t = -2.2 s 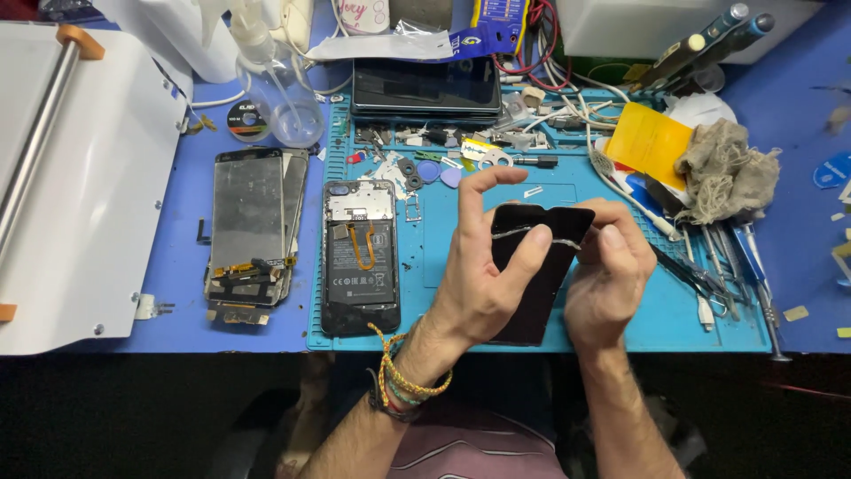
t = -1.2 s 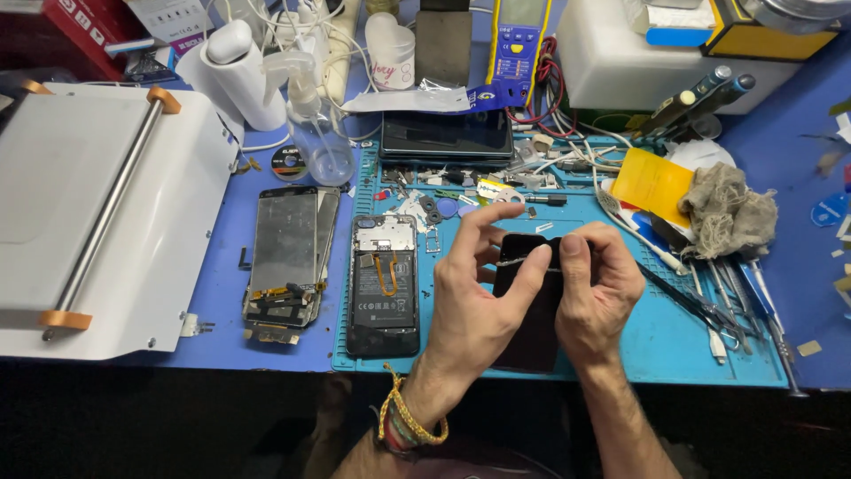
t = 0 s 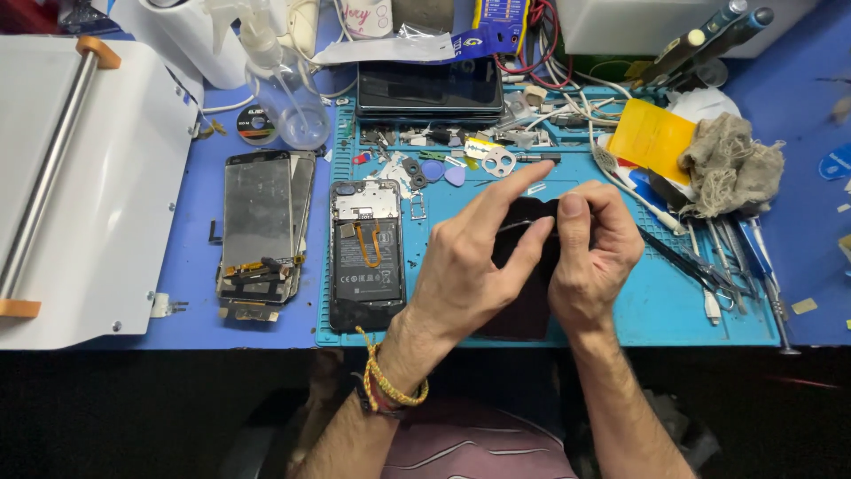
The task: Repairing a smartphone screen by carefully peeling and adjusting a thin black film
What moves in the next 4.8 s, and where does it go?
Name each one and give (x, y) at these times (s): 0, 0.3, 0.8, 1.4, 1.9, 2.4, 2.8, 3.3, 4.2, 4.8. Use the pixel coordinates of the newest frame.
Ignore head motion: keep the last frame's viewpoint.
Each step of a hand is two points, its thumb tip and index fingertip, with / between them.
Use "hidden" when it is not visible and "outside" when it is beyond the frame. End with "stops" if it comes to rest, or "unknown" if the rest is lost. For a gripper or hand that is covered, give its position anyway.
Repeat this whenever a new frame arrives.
left hand: (546, 224)/(546, 168) (538, 233)/(502, 165) (548, 229)/(514, 161) (519, 222)/(509, 186) (513, 221)/(508, 175) (529, 213)/(518, 165) (524, 211)/(513, 161) (521, 217)/(516, 174) (521, 235)/(523, 232) (530, 248)/(520, 233)

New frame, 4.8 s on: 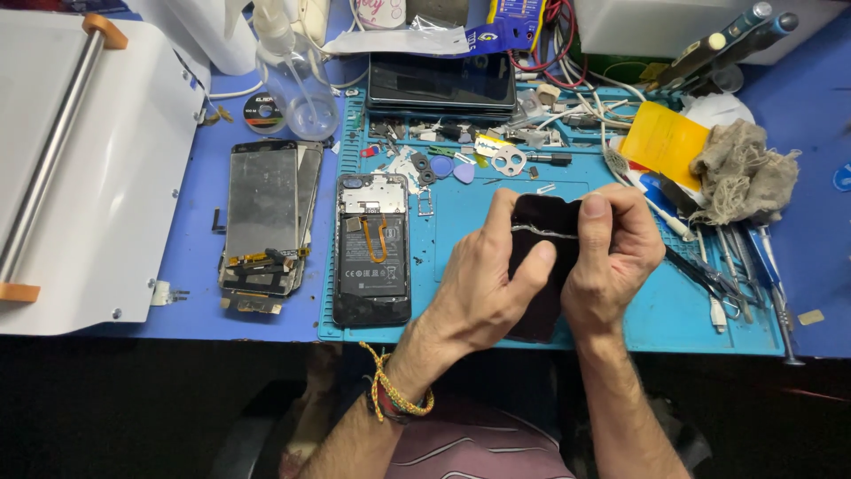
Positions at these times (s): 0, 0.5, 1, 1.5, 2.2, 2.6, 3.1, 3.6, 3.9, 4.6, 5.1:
left hand: (547, 250)/(534, 234) (550, 230)/(533, 225) (529, 220)/(528, 229) (527, 228)/(528, 229) (535, 220)/(523, 225) (537, 222)/(528, 223) (539, 224)/(520, 232) (538, 237)/(522, 214) (515, 224)/(512, 232) (497, 226)/(517, 216) (499, 226)/(508, 228)

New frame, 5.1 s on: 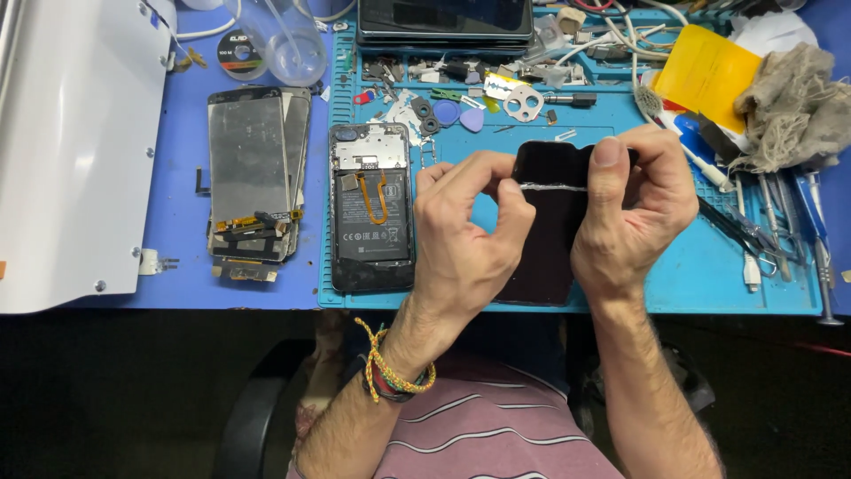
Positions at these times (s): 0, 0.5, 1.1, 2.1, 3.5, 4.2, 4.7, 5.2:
left hand: (512, 187)/(522, 190) (507, 188)/(521, 187) (513, 168)/(525, 199) (524, 199)/(551, 196) (527, 185)/(552, 180) (522, 133)/(526, 180) (533, 123)/(535, 179) (536, 124)/(541, 173)
right hand: (613, 142)/(604, 166) (619, 143)/(609, 167) (621, 143)/(612, 169) (628, 142)/(617, 166) (622, 143)/(608, 165) (545, 161)/(547, 159) (574, 168)/(554, 155) (547, 157)/(557, 143)

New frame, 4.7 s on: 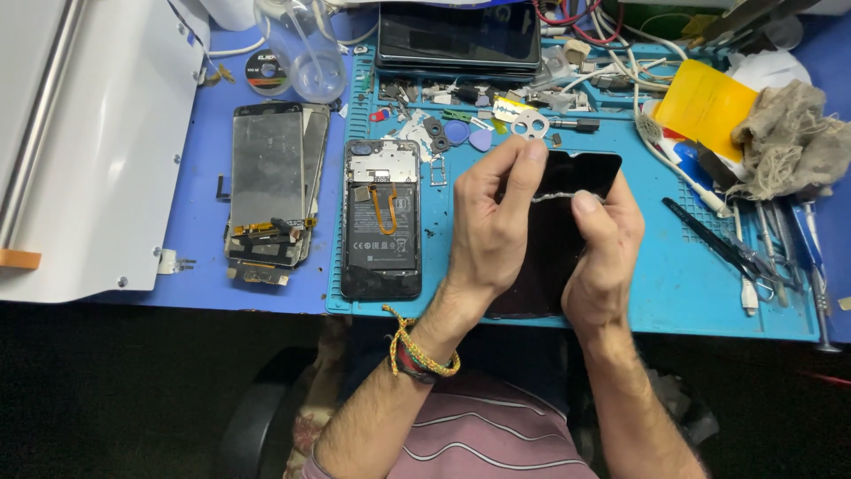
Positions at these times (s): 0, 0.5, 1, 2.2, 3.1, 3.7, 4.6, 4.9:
left hand: (539, 146)/(540, 196) (542, 147)/(546, 192) (540, 144)/(533, 196) (531, 148)/(525, 202) (528, 144)/(507, 211) stops
right hand: (576, 188)/(558, 175) (552, 177)/(561, 165) (550, 177)/(559, 168) (550, 182)/(554, 170) (570, 202)/(554, 186) (559, 195)/(550, 182) (579, 201)/(553, 188) (560, 196)/(550, 182)

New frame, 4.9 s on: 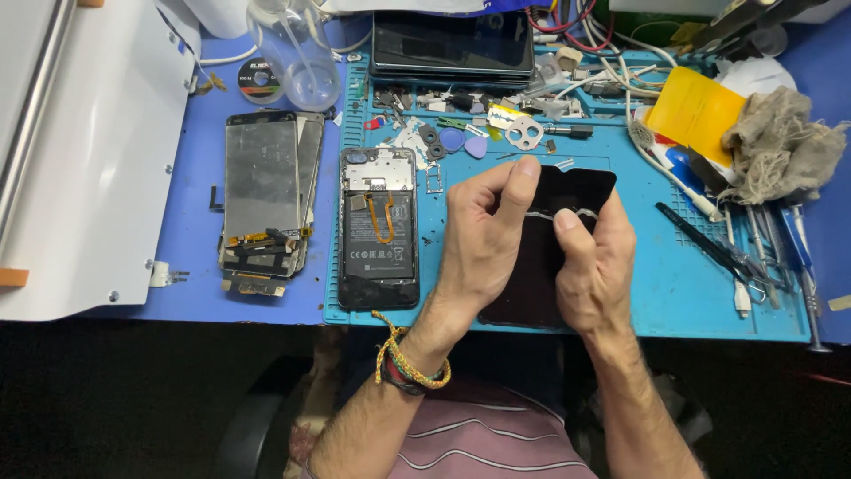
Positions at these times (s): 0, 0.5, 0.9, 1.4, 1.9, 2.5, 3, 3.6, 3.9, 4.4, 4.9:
left hand: (530, 156)/(505, 221) (533, 155)/(504, 220) (536, 155)/(507, 221) (543, 151)/(515, 220) (540, 153)/(516, 223) (538, 154)/(511, 218) (538, 155)/(514, 222) (542, 157)/(513, 221) (540, 157)/(514, 222) (540, 156)/(522, 223) (587, 180)/(565, 212)
right hand: (560, 205)/(550, 191) (578, 214)/(554, 192) (575, 214)/(556, 185) (597, 230)/(557, 202) (576, 214)/(550, 198) (590, 225)/(555, 202) (587, 217)/(550, 201) (588, 213)/(562, 209) (592, 215)/(558, 207) (634, 216)/(593, 190) (630, 211)/(581, 220)

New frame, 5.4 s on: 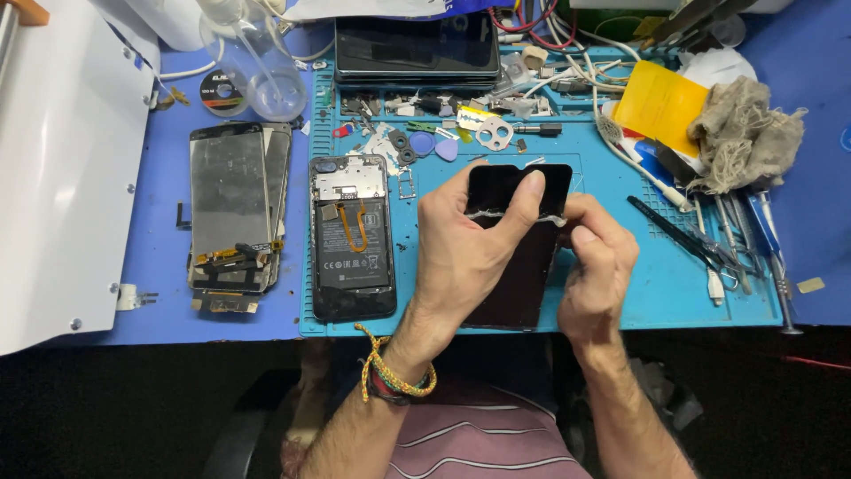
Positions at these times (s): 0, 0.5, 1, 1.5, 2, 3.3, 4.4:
right hand: (582, 222)/(542, 224) (546, 204)/(516, 210) (540, 209)/(516, 218) (543, 214)/(509, 210) (539, 211)/(512, 211) (544, 228)/(514, 213) (565, 220)/(538, 231)

